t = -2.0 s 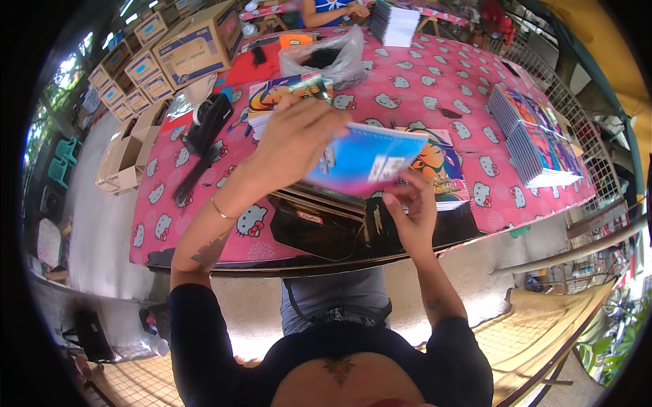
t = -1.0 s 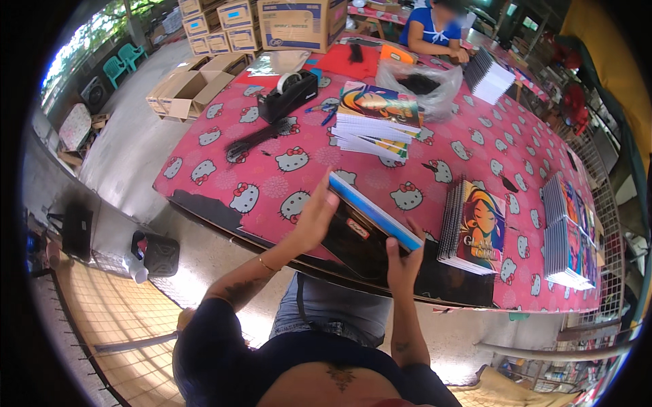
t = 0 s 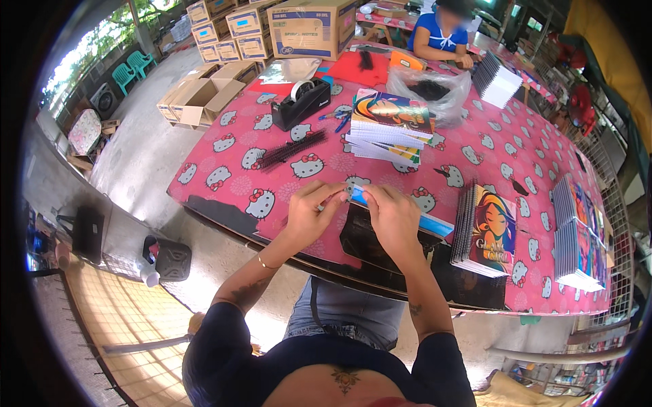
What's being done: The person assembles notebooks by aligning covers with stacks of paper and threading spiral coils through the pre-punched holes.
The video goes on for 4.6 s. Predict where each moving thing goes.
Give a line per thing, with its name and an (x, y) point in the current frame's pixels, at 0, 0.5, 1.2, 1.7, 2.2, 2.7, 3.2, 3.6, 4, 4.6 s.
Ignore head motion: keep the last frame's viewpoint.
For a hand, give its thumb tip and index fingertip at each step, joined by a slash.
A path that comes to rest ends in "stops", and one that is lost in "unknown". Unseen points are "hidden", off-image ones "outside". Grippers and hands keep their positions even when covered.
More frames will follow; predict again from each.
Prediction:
Glam Girl notebook with blue back cover: (407, 214) (400, 211) (387, 207) (394, 217) (394, 219) (395, 221) (378, 217) (366, 206) (370, 208) (415, 208)
black spiral coil: (318, 193) (321, 184) (320, 185) (334, 191) (364, 200) (385, 209) (372, 206) (374, 201) (378, 204) (422, 192)
left hand: (342, 197)/(344, 185) (351, 192)/(353, 177) (374, 233)/(367, 188) (377, 248)/(383, 206) (387, 251)/(395, 208) (389, 251)/(399, 211) (388, 256)/(409, 210) (404, 242)/(419, 195) (408, 246)/(417, 210) (401, 203)/(406, 189)
right hand: (368, 195)/(369, 190) (373, 200)/(374, 191) (398, 215)/(394, 199) (406, 222)/(402, 208) (403, 227)/(405, 205) (416, 235)/(432, 215) (410, 231)/(414, 217) (405, 232)/(403, 224) (409, 232)/(408, 220) (414, 246)/(442, 222)

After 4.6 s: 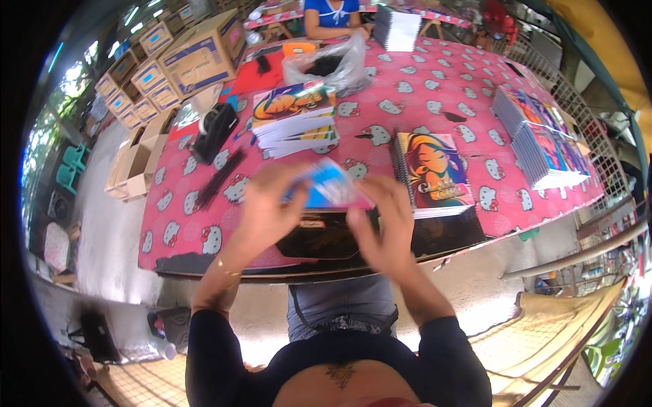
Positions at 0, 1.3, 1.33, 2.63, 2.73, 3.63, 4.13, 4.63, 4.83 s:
Glam Girl notebook with blue back cover: (328, 186) (440, 168) stops
Glam Girl notebook with blue back cover: (292, 102) (367, 182) (367, 183) (309, 196) (336, 191) (330, 193) (328, 193) (325, 199) (324, 199)
black spiral coil: hidden hidden hidden (217, 179) (236, 178) (242, 202) (244, 200) (254, 198) (257, 200)
left hand: (311, 187)/(309, 172) (337, 166)/(349, 148) (335, 170)/(347, 152) (235, 172)/(231, 161) (249, 164)/(248, 151) (271, 197)/(268, 194) (310, 220)/(278, 185) (314, 222)/(294, 180) (323, 236)/(307, 189)
right hand: (343, 223)/(359, 188) (377, 201)/(384, 180) (375, 202)/(381, 183) (307, 213)/(306, 182) (290, 201)/(286, 182) (287, 193)/(286, 186) (303, 191)/(301, 187) (331, 197)/(322, 187) (331, 198)/(323, 188)

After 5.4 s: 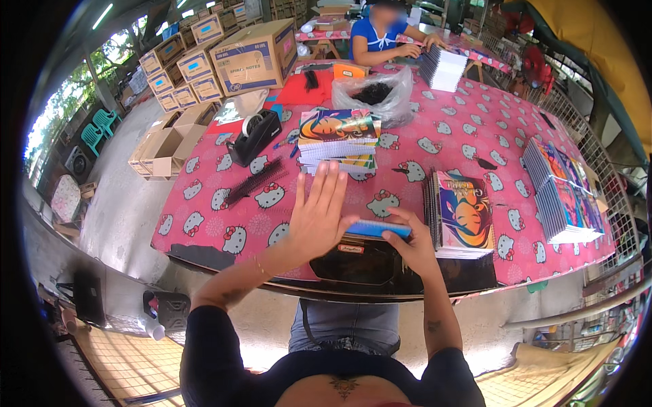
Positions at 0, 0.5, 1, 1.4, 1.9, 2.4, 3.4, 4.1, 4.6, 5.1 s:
Glam Girl notebook with blue back cover: (365, 228) (350, 225) (327, 220) (324, 218) (329, 220) (469, 175) (460, 209) stops
Glam Girl notebook with blue back cover: (339, 126) (339, 126) (339, 126) (339, 126) (339, 126) (339, 126) (343, 124) (380, 213) (355, 227) (366, 226)
black spiral coil: (306, 215) (305, 212) (321, 212) (325, 212) (329, 215) (435, 155) (433, 208) stops
left hand: (354, 220)/(340, 176) (358, 223)/(347, 177) (364, 236)/(359, 188) (366, 251)/(360, 211) (361, 233)/(361, 222) (432, 188)/(446, 177) (329, 142)/(335, 131) (360, 202)/(376, 185) (324, 229)/(316, 194) (273, 176)/(271, 168)
right hand: (383, 235)/(390, 206) (374, 234)/(373, 224) (365, 239)/(361, 229) (366, 237)/(363, 222) (379, 225)/(380, 222) (477, 245)/(499, 226) (427, 243)/(442, 214) (380, 235)/(383, 225) (370, 242)/(384, 218) (388, 239)/(397, 219)

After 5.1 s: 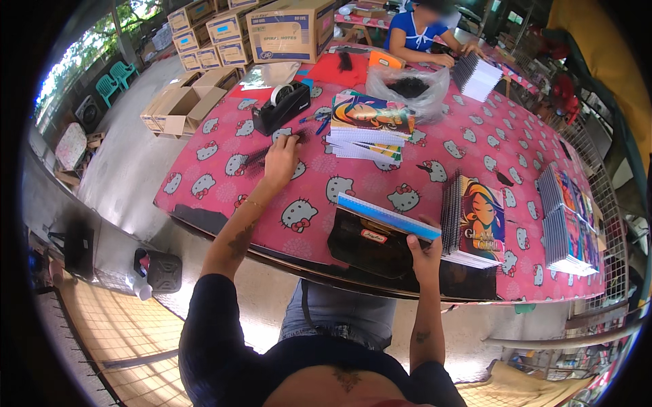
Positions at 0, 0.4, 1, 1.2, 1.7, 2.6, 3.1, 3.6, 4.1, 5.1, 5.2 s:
Glam Girl notebook with blue back cover: (389, 218) (392, 218) (385, 218) (389, 216) (379, 216) (387, 221) (374, 215) (362, 210) (366, 210) (512, 210) (486, 223)
Glam Girl notebook with blue back cover: (374, 113) (374, 113) (374, 113) (374, 113) (374, 113) (374, 113) (374, 113) (374, 113) (374, 113) (374, 113) (388, 114)
black spiral coil: (275, 151) (304, 186) (306, 190) (310, 186) (321, 194) (338, 205) (339, 200) (342, 199) (361, 204) (528, 214) (507, 228)
left hand: (300, 149)/(299, 140) (326, 189)/(330, 176) (341, 202)/(344, 187) (356, 207)/(354, 168) (357, 223)/(347, 178) (360, 274)/(376, 241) (376, 245)/(392, 201) (383, 256)/(397, 217) (393, 234)/(399, 200) (401, 135)/(406, 117) (383, 122)/(385, 108)
right hand: (410, 235)/(420, 217) (353, 213)/(359, 195) (367, 210)/(369, 202) (371, 208)/(372, 201) (388, 222)/(386, 207) (401, 229)/(417, 195) (392, 226)/(411, 209) (392, 233)/(391, 223) (401, 232)/(400, 216) (514, 225)/(526, 214) (497, 234)/(510, 223)

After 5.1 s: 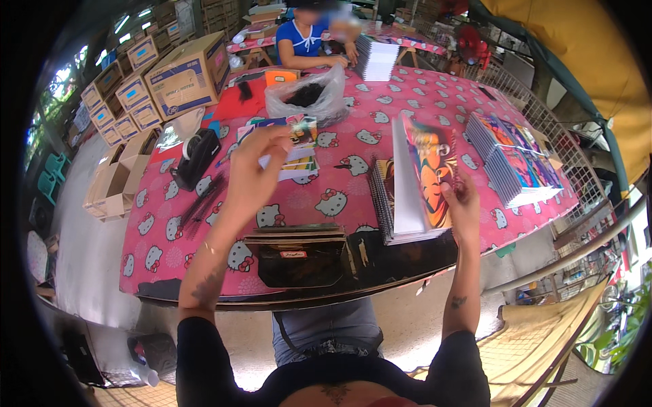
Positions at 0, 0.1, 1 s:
Glam Girl notebook with blue back cover: (430, 173) (414, 194) (406, 191)
Glam Girl notebook with blue back cover: (285, 130) (282, 132) (333, 216)
black spiral coil: (453, 168) (440, 189) hidden
left hand: (289, 151)/(288, 131) (276, 143)/(274, 129) (305, 207)/(310, 192)
right hand: (442, 185)/(452, 169) (433, 198)/(442, 182) (337, 236)/(336, 227)

